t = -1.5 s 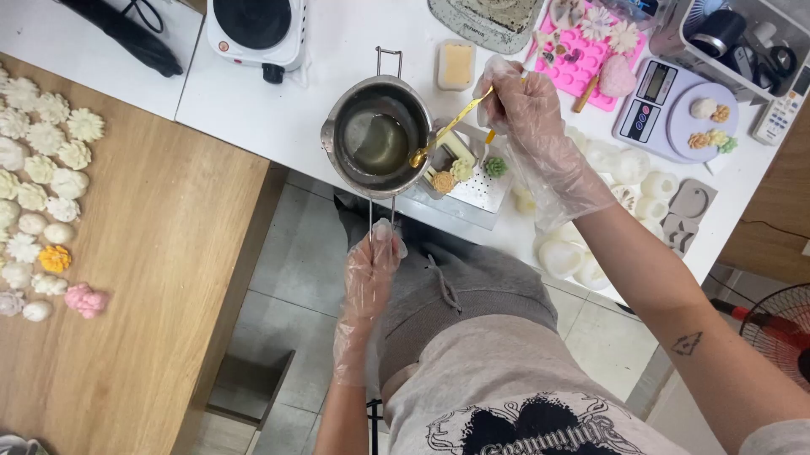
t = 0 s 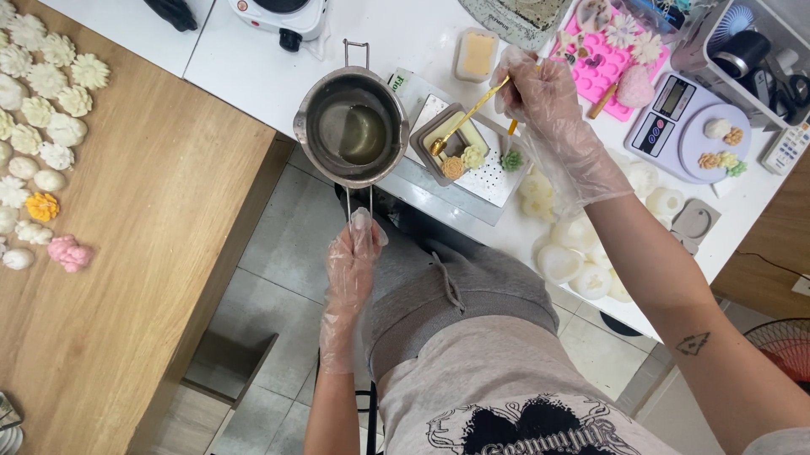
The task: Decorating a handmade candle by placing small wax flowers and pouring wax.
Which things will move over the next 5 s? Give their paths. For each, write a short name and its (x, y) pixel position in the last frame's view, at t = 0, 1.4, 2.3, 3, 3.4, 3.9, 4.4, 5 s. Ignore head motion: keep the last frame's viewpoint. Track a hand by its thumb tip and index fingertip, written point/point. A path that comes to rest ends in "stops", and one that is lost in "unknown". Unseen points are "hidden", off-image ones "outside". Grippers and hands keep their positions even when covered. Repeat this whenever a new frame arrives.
steel melting pot with wire handle: (352, 128) (350, 129) (353, 130) (353, 129) (356, 126) (358, 99) (323, 8) outside
long gold spoon: (468, 115) (469, 114) (468, 114) (465, 117) (464, 120) (405, 70) outside outside
yellow-handled craft knife: (516, 119) (526, 95) (527, 92) (531, 73) (534, 86) (475, 24) outside (624, 37)
left hand: (366, 222)/(378, 244) (361, 220)/(374, 245) (364, 223)/(374, 244) (362, 217)/(375, 243) (363, 216)/(376, 241) (368, 193)/(382, 220) (333, 103)/(346, 117) (296, 81)/(292, 84)
right hand: (517, 61)/(501, 93) (506, 62)/(491, 88) (507, 61)/(490, 89) (501, 62)/(494, 94) (501, 77)/(494, 103) (437, 17)/(419, 41) outside (594, 84)/(609, 77)

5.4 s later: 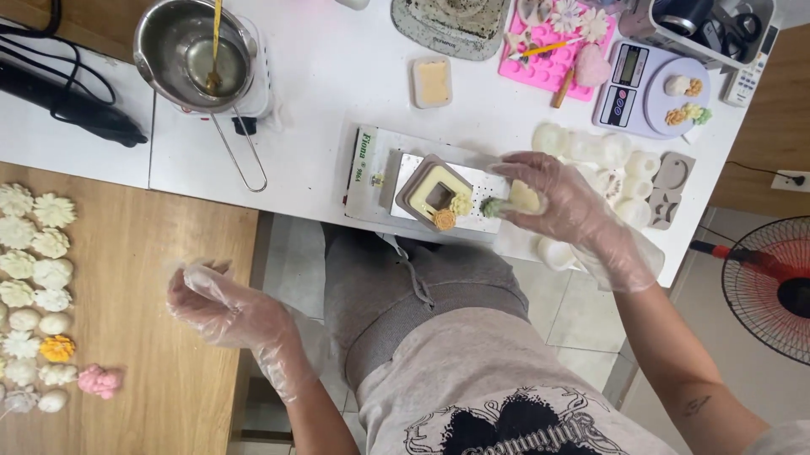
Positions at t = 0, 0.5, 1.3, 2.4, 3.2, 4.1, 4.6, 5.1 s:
green wax succulent: (491, 207) (493, 184) (420, 202) (420, 198) (425, 203) (425, 203) (425, 203) (416, 201)
left hand: (194, 272)/(187, 268) (274, 250)/(259, 237) (348, 251)/(321, 232) (342, 251)/(321, 230) (359, 248)/(341, 230) (445, 240)/(389, 191) (455, 232)/(400, 179) (431, 235)/(399, 178)
right hand: (501, 208)/(493, 170) (494, 202)/(496, 171) (422, 218)/(425, 186) (421, 214)/(421, 188) (426, 219)/(434, 177) (496, 185)/(489, 158) (478, 172)/(442, 153) (464, 165)/(434, 156)

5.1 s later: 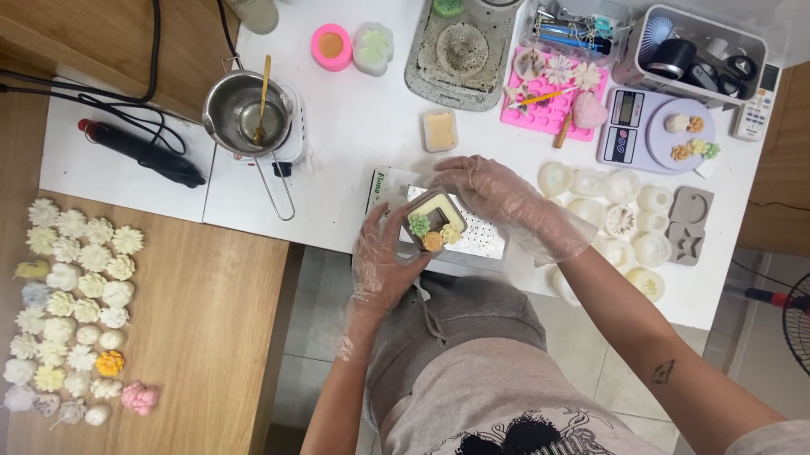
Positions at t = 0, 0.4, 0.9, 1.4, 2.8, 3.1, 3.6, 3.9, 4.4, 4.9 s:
green wax succulent: (419, 224) (423, 209) (436, 198) (431, 194) stops
orange beaded wax succulent: (695, 125) (695, 125) (695, 125) (695, 125) (695, 125) (709, 115) (734, 97) (492, 187) (442, 190) (442, 198)
left hand: (434, 255)/(402, 204) (420, 246)/(406, 200) (416, 234)/(418, 196) (422, 233)/(424, 195) (373, 273)/(353, 257) (382, 270)/(364, 249) (363, 283)/(347, 263) (354, 261)/(341, 240) (335, 253)/(326, 231) (327, 257)/(318, 234)
right hand: (460, 190)/(432, 184) (486, 202)/(453, 190) (498, 218)/(471, 193) (504, 214)/(487, 185) (681, 124)/(697, 120) (680, 113)/(695, 110) (720, 117)/(735, 110) (495, 203)/(498, 179) (443, 206)/(444, 182) (458, 219)/(457, 177)

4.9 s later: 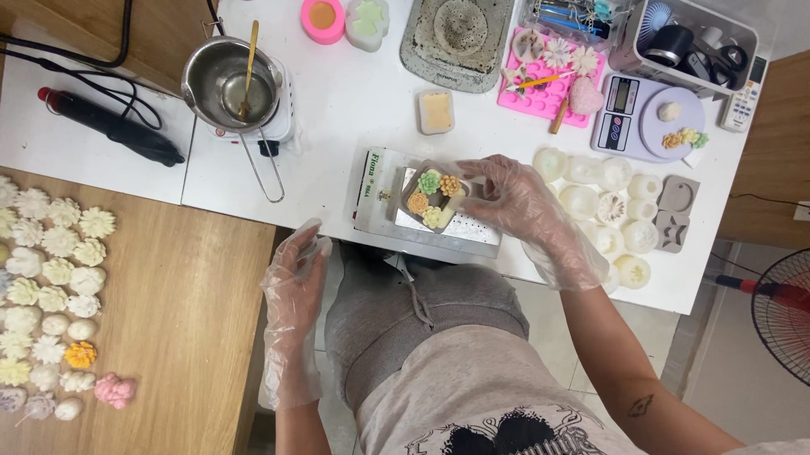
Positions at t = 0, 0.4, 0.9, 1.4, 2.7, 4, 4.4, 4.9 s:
long gold spoon: (249, 70) (249, 70) (249, 70) (249, 70) (262, 91) (285, 71) (405, 99) (496, 159)
orange beaded wax succulent: (449, 186) (449, 186) (449, 186) hidden (325, 265) (295, 259) (312, 242) (341, 235)
left hand: (325, 249)/(314, 224) (309, 251)/(296, 230) (375, 239)/(358, 212) (466, 219)/(473, 204) (316, 275)/(323, 251) (290, 270)/(293, 249) (304, 250)/(306, 230) (332, 242)/(331, 226)
right hand: (462, 211)/(461, 168) (488, 180)/(484, 148) (349, 31)/outside (355, 49)/(345, 23) (258, 40)/(268, 44) (311, 17)/(322, 32) (452, 53)/(453, 64) (544, 130)/(539, 135)

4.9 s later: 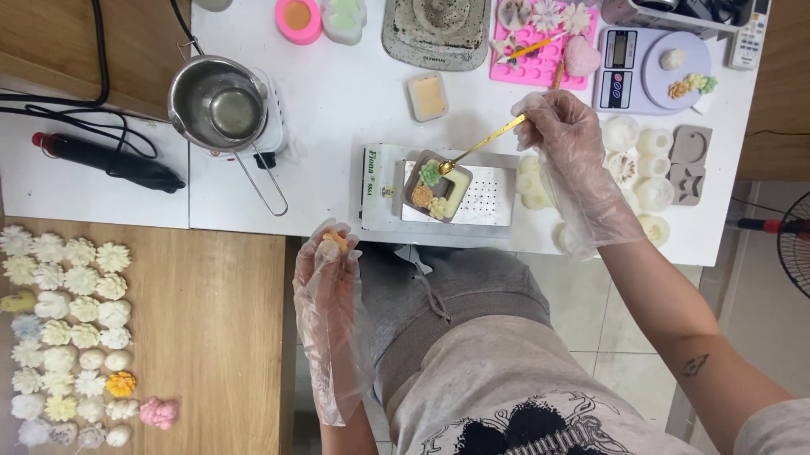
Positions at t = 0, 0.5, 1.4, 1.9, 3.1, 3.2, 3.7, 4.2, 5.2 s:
long gold spoon: (483, 142) (478, 144) (477, 146) (482, 146) (257, 81) (244, 103) stops
orange beaded wax succulent: (334, 240) (333, 247) (331, 248) (331, 250) (338, 241) (349, 227) (493, 175) (485, 185) (451, 180)
left hand: (327, 248)/(325, 231) (326, 255)/(324, 239) (324, 257)/(322, 239) (325, 260)/(322, 240) (356, 246)/(314, 217) (366, 235)/(324, 205) (475, 190)/(483, 143) (483, 222)/(461, 173) (457, 236)/(413, 175)
right hand: (530, 104)/(527, 109) (526, 107)/(521, 117) (524, 109)/(520, 117) (533, 105)/(528, 113) (269, 36)/(291, 62) (288, 41)/(297, 30) (489, 194)/(490, 158) (489, 205)/(485, 173) (460, 195)/(446, 169)

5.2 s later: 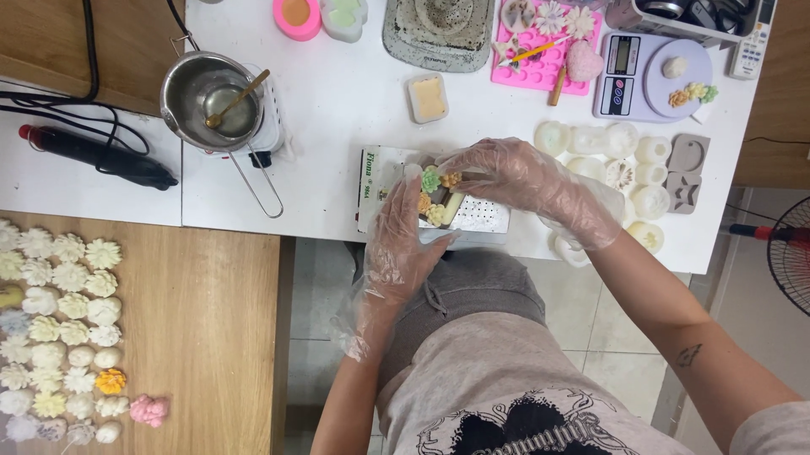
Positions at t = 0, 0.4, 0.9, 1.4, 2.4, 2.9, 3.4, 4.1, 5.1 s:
right hand: (460, 194)/(446, 169) (459, 194)/(440, 166) (458, 194)/(438, 165) (458, 194)/(432, 165) (458, 194)/(443, 164) (459, 196)/(445, 164) (457, 195)/(446, 163) (456, 198)/(448, 156) (456, 199)/(444, 152)

